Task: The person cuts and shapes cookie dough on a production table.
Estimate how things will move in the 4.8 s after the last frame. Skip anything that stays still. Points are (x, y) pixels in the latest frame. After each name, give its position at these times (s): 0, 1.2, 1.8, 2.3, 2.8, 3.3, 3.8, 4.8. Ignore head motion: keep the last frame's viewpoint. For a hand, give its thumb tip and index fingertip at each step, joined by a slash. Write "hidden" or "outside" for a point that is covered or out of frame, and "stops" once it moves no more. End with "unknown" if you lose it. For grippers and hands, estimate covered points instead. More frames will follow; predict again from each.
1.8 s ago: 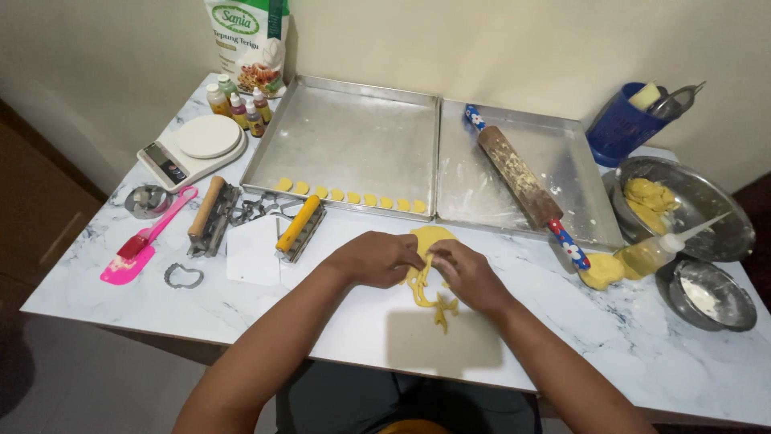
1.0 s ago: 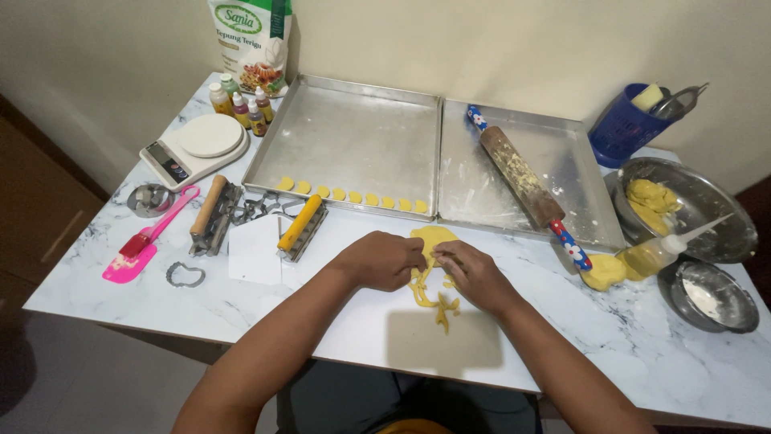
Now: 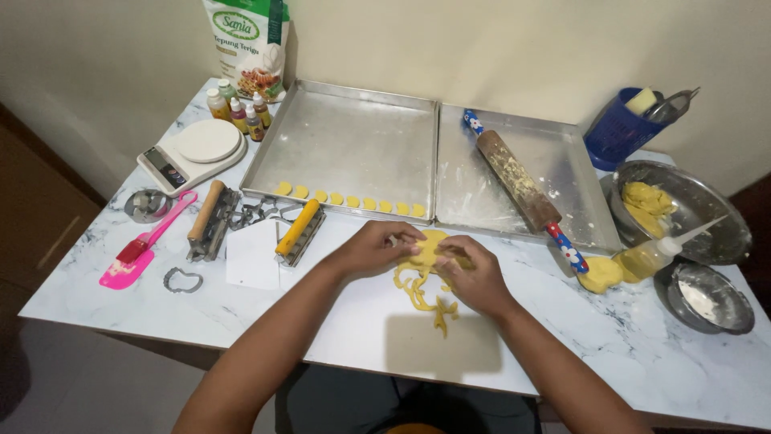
left hand: (419, 252)/(424, 244) (436, 251)/(441, 240) stops

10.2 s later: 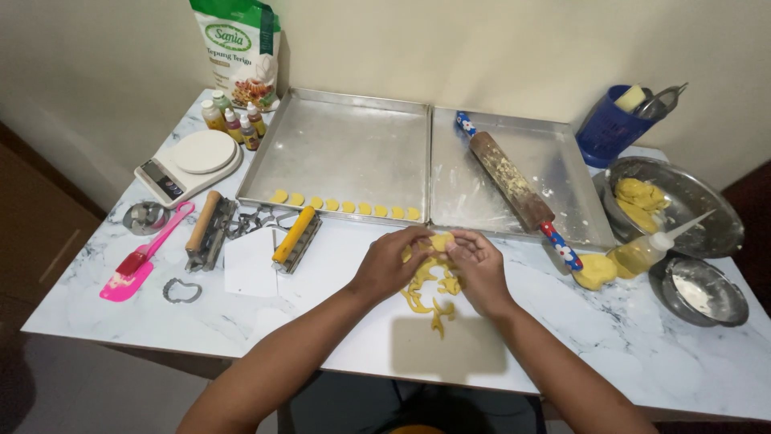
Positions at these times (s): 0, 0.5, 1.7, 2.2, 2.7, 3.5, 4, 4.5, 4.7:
left hand: (430, 254)/(429, 233) (429, 255)/(425, 248) (431, 246)/(432, 236) (430, 245)/(433, 236) (431, 247)/(432, 236) (435, 253)/(433, 243) (432, 251)/(433, 242) (432, 251)/(432, 241) (431, 254)/(432, 235)

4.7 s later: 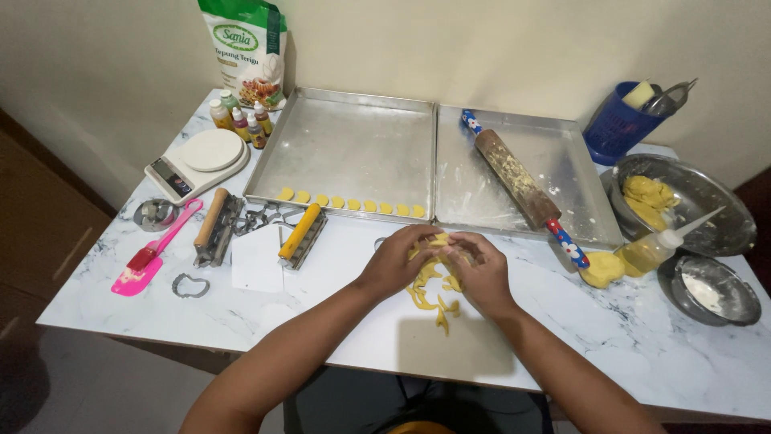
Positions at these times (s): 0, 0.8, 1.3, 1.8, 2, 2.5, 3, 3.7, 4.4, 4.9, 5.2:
small yellow dough cutout: (440, 240) (433, 237) (343, 160) (270, 191) (270, 191) (270, 190) (271, 189) (264, 189) stops
crescent metal cookie cutter: (379, 244) (379, 244) (379, 244) (379, 244) (379, 244) (379, 244) (379, 244) (388, 246) (256, 194) hidden hidden
left hand: (436, 252)/(437, 234) (432, 238)/(432, 221) (344, 159)/(343, 152) (272, 187)/(274, 182) (268, 191)/(270, 185) (263, 191)/(270, 183) (270, 187)/(274, 174) (379, 260)/(393, 246) (258, 206)/(258, 192) (270, 212)/(270, 211) (258, 208)/(263, 207)

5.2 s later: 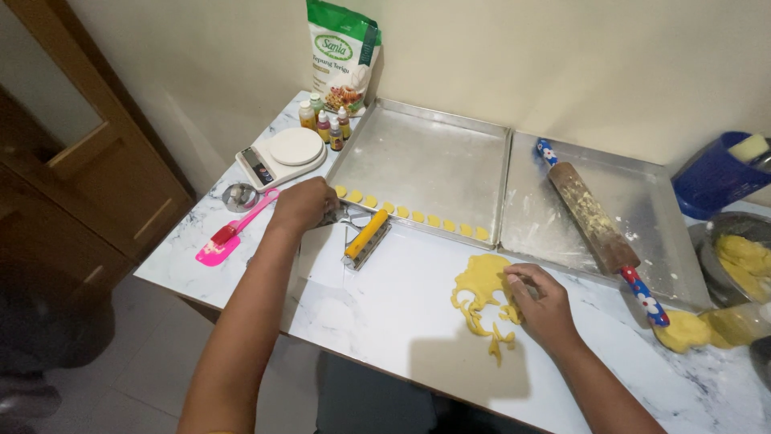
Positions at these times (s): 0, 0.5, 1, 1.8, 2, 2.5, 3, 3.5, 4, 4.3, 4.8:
small angular metal cookie cutter: hidden (334, 212) (410, 207) (476, 275) stops
left hand: (331, 208)/(335, 208) (327, 209)/(335, 212) (410, 205)/(409, 203) (474, 272)/(477, 271) (472, 271)/(474, 269) (468, 269)/(471, 269) (460, 247)/(464, 252) (460, 250)/(467, 253) (461, 260)/(469, 261) (461, 267)/(470, 269) (467, 279)/(471, 273)
right hand: (510, 280)/(506, 272) (511, 279)/(506, 272) (517, 278)/(514, 271) (506, 291)/(501, 282) (503, 291)/(498, 283) (494, 289)/(489, 279) (486, 297)/(475, 278) (483, 287)/(476, 282) stops

